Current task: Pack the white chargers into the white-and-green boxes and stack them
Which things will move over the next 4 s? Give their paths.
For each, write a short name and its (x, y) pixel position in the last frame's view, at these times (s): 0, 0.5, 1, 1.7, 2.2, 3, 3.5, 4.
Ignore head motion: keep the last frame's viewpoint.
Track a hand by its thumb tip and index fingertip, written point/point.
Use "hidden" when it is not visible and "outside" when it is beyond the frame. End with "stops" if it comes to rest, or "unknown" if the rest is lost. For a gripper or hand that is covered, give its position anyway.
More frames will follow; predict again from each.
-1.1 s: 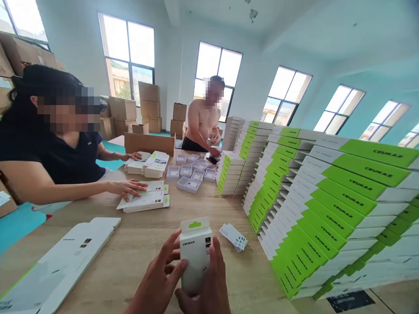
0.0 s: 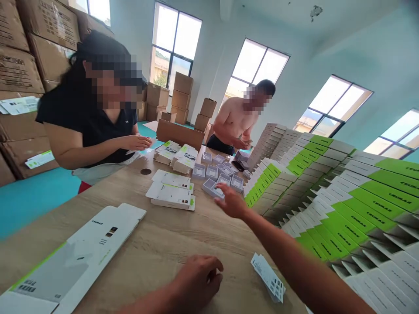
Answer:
white-and-green charger box: (172, 195) (195, 197) (215, 264) (218, 275) (214, 269) (209, 261) (194, 236) (184, 234)
small white instruction card: hidden hidden hidden hidden (267, 271) (241, 291) hidden hidden
plastic tray with white charger: (211, 188) (211, 188) (211, 188) (211, 188) (211, 188) (211, 188) (212, 190) (199, 260)
left hand: (215, 278)/(222, 277) (201, 240)/(203, 239) (220, 300)/(226, 274) (217, 296)/(231, 251) unknown
right hand: (217, 197)/(216, 184) (203, 214)/(199, 200) (235, 269)/(217, 261) outside/(253, 307) (266, 286)/(267, 278) (242, 275)/(245, 290) (209, 203)/(211, 196) (215, 291)/(198, 241)

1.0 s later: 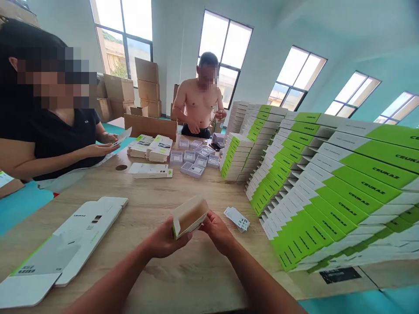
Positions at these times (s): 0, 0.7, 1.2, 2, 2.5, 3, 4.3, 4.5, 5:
white-and-green charger box: (191, 217) (193, 223) (191, 221) (187, 218) (172, 203) (162, 202) (192, 231) (194, 234) (214, 278)
small white instruction card: hidden hidden (235, 215) (202, 221) hidden hidden hidden hidden hidden
plastic tray with white charger: (192, 170) (192, 170) (192, 170) (192, 170) (191, 170) (184, 223) (204, 241) (201, 238) (209, 248)
left hand: (193, 235)/(199, 221) (193, 235)/(199, 204) unknown
right hand: (203, 214)/(193, 216) (203, 236)/(206, 224) (233, 224)/(235, 219) (200, 211)/(207, 222) (188, 181)/(189, 174) (196, 236)/(179, 209) (214, 261)/(214, 240) (205, 263)/(213, 229) (225, 279)/(233, 245)

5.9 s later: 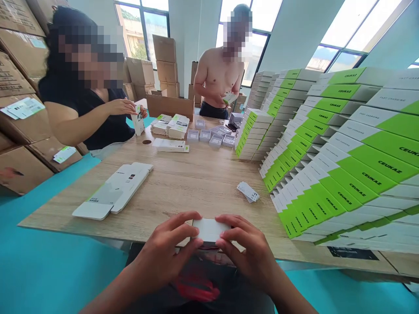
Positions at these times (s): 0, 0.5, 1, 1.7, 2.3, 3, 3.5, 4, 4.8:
white-and-green charger box: (209, 234) (207, 231) (208, 233) (209, 205) (262, 96) (265, 102) stops
white-and-green charger box: (170, 145) (170, 145) (170, 145) (170, 145) (170, 145) (170, 145) (168, 142) (178, 154) (200, 180)
small white instruction card: hidden hidden hidden hidden hidden hidden (244, 187) (242, 188) (226, 187)
left hand: (195, 239)/(198, 237) (198, 227)/(204, 220) (191, 236)/(202, 227) (203, 217)/(216, 208) (200, 189)/(203, 182) (205, 197)/(205, 203) (187, 156)/(190, 147) unknown
right hand: (221, 243)/(221, 242) (219, 228)/(217, 226) (221, 243)/(215, 234) unknown

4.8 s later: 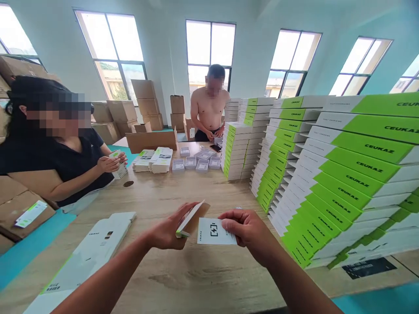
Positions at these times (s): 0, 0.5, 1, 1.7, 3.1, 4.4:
white-and-green charger box: (191, 220) (174, 216) (158, 212) (158, 254) (209, 280) (215, 296)
plastic tray with white charger: hidden (196, 163) (186, 192) (183, 249) (211, 262) hidden
right hand: (220, 221)/(218, 222) (194, 184)/(196, 185) (187, 217)/(185, 206) (188, 262)/(177, 234) (225, 287)/(229, 251) outside/(221, 313)

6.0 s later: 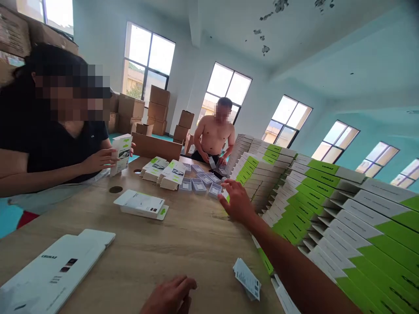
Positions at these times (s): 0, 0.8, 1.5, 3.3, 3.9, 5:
white-and-green charger box: (141, 204) (143, 204) (179, 273) (190, 295) (148, 268) (173, 313)
small white instruction card: hidden hidden (266, 293) outside hidden hidden
plastic tray with white charger: hidden hidden hidden hidden (210, 201) outside
left hand: (181, 297)/(195, 292) (151, 239)/(151, 239) (189, 303)/(187, 257) outside/(213, 268) (157, 288)/(155, 236) outside/(198, 286)
right hand: (218, 196)/(219, 188) (147, 216)/(154, 201) (218, 301)/(212, 293) outside (199, 214)/(201, 208) outside

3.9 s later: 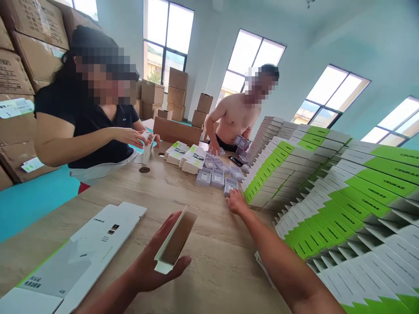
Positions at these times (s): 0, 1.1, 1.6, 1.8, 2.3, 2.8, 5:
white-and-green charger box: (175, 240) outside outside outside outside outside (285, 146)
plastic tray with white charger: (231, 187) outside outside outside outside hidden hidden
left hand: (185, 259)/(182, 214) outside/(226, 267) outside/(250, 283) outside outside outside (210, 288)/(225, 284)
right hand: (220, 198)/(222, 192) outside outside/(294, 306) outside/(286, 303) outside outside (265, 160)/(266, 153)

